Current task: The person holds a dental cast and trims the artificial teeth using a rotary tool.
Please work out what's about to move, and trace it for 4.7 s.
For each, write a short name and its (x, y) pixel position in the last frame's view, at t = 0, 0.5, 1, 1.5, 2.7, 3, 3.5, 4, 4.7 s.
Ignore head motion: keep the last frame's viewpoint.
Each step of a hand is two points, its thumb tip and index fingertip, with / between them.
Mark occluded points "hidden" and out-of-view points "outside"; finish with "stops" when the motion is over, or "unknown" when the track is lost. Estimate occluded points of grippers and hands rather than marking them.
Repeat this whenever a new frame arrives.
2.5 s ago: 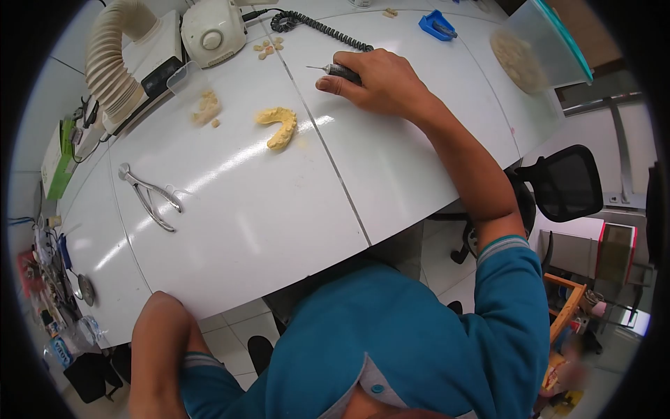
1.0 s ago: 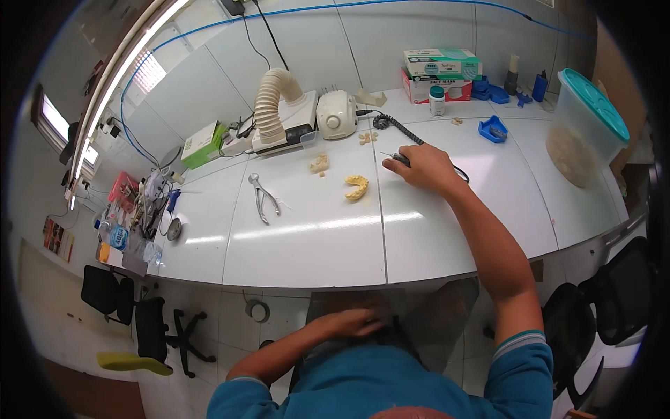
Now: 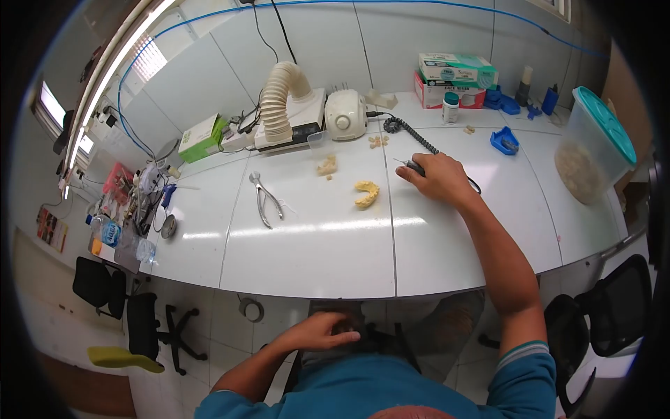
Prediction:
yellow dental cast: (368, 193) (368, 196) (367, 176) (363, 177) (371, 194) stops
rotary tool handpiece with coiled cord: (416, 168) (413, 168) (414, 169) (415, 161) (395, 190) stops
left hand: (352, 337)/(353, 325) (367, 216)/(383, 173) (369, 203)/(372, 156) (368, 201)/(370, 158) (369, 224)/(376, 172) (372, 215)/(377, 170) stops
right hand: (398, 171)/(421, 179) (396, 173)/(421, 178) (396, 175)/(422, 177) (401, 165)/(423, 173) (374, 210)/(401, 192) (377, 207)/(401, 192) stops

